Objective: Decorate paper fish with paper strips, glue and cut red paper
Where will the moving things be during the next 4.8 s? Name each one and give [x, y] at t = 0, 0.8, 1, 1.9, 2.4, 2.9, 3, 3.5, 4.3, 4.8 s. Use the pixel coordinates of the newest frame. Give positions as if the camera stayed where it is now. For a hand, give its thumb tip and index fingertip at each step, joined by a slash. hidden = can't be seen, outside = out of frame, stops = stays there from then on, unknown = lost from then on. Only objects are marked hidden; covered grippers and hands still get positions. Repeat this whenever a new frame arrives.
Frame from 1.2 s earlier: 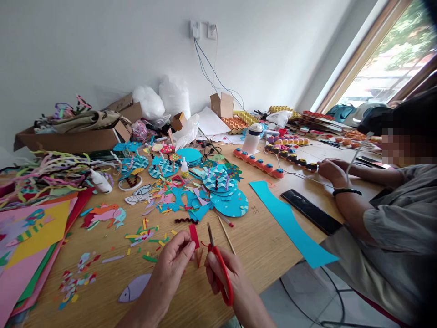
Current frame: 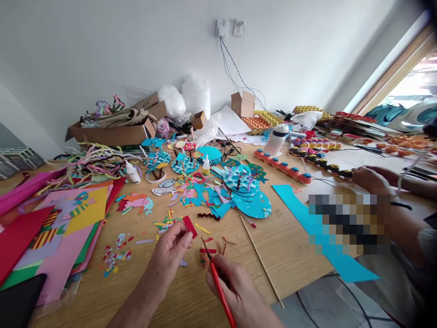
red-handled scissors: [214, 272] [214, 268] [215, 268] [216, 270] [215, 270] [218, 271] [218, 271] [222, 270] [237, 263] [252, 266]
small red paper piece: [190, 227] [200, 227] [200, 228] [202, 232] [202, 233] [206, 235] [206, 235] [213, 239] [221, 242] [213, 242]
left hand: [194, 233]/[192, 241] [206, 233]/[205, 241] [207, 234]/[207, 240] [207, 235]/[206, 245] [203, 230]/[202, 243] [208, 235]/[204, 247] [209, 236]/[206, 248] [216, 238]/[213, 249] [222, 236]/[219, 245] [207, 235]/[213, 239]
right hand: [206, 267]/[214, 283] [206, 261]/[216, 277] [207, 262]/[217, 279] [208, 264]/[218, 280] [208, 265]/[219, 281] [209, 263]/[219, 280] [210, 263]/[219, 281] [213, 260]/[222, 280] [228, 250]/[232, 275] [245, 254]/[251, 275]

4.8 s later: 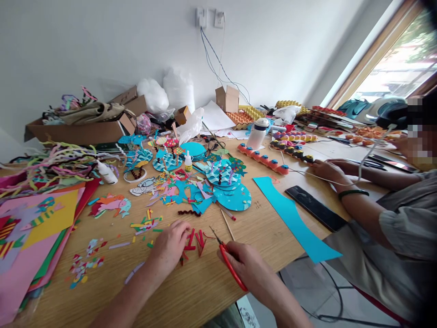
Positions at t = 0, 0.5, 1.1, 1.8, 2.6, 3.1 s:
red-handled scissors: [227, 259] [262, 245] stops
purple paper fish: [135, 272] [135, 272] [131, 289] [100, 312] stops
left hand: [186, 232]/[192, 235] [141, 252]/[149, 249] [140, 281]/[157, 270] [180, 249]/[187, 253] [169, 238]/[180, 237] [179, 241]/[183, 234]
right hand: [222, 247]/[227, 267] [262, 243]/[267, 253] [205, 260]/[197, 256] [204, 235]/[201, 240] [194, 243]/[192, 248] [191, 242]/[191, 250]

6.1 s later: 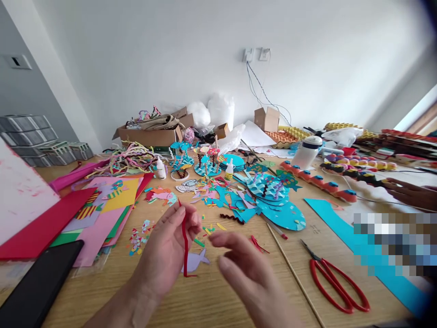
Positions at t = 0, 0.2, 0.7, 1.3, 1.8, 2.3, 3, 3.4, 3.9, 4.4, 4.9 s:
long red paper strip: [186, 242] [190, 245] [205, 267] [202, 259] [206, 247] [207, 267] [197, 286] [189, 307] [202, 306] [198, 309] [196, 313]
left hand: [188, 207]/[193, 211] [195, 217]/[199, 220] [192, 225]/[193, 226] [199, 251]/[193, 249] [178, 250]/[175, 260] unknown

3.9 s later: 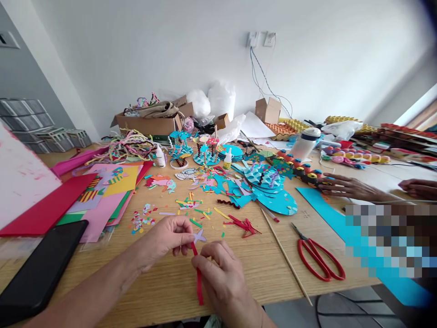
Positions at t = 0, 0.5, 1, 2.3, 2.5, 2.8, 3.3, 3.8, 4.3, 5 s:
long red paper strip: [199, 272] [196, 277] [193, 282] [191, 283] [191, 284] [190, 285] [188, 279] [194, 277] [227, 269] [247, 254]
left hand: [200, 236]/[191, 240] [187, 229]/[185, 232] [186, 229]/[185, 234] [179, 230]/[188, 239] [182, 242]/[192, 251] [180, 244]/[192, 249] [178, 246]/[191, 246] [178, 246]/[190, 239] [177, 244]/[191, 241] [177, 228]/[194, 227]
right hand: [201, 261]/[191, 266] [187, 258]/[186, 264] [183, 260]/[182, 264] [184, 264]/[181, 266] [186, 261]/[180, 264] [186, 268]/[182, 270] [181, 266]/[182, 272] [186, 263]/[187, 270] [223, 256]/[218, 262] [247, 199]/[242, 186]

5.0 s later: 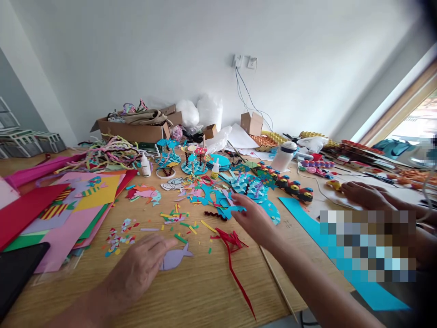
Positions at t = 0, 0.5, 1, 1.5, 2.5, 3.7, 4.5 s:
glue bottle with yellow label: [215, 169] [214, 169] [214, 170] [208, 159] [180, 284] [172, 245] [171, 246]
left hand: [160, 247]/[178, 244] [125, 220]/[130, 210] [132, 229]/[142, 218] [133, 223]/[140, 214] [167, 261]/[178, 252] [158, 298]/[168, 270] [158, 295]/[166, 271]
right hand: [234, 211]/[228, 197] [215, 171]/[218, 170] [213, 168]/[216, 168] [203, 162]/[208, 162] [172, 298]/[188, 268] [168, 246]/[176, 238] [163, 252]/[172, 246]

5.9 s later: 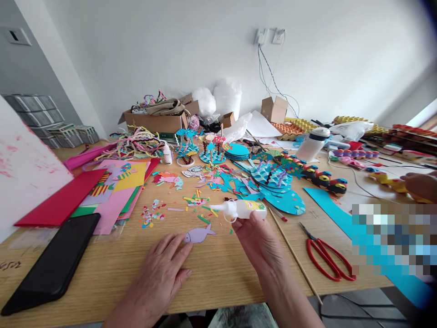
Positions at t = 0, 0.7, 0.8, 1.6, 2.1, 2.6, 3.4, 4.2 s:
glue bottle with yellow label: [244, 210] [209, 217] [207, 218] [201, 221] [198, 221] [199, 226] [207, 217] [206, 221]
right hand: [252, 209]/[247, 203] [202, 225]/[203, 215] [198, 228]/[201, 216] [193, 228]/[198, 223] [190, 226]/[194, 222] [190, 229]/[198, 230] [201, 219]/[206, 212] [197, 228]/[201, 217]

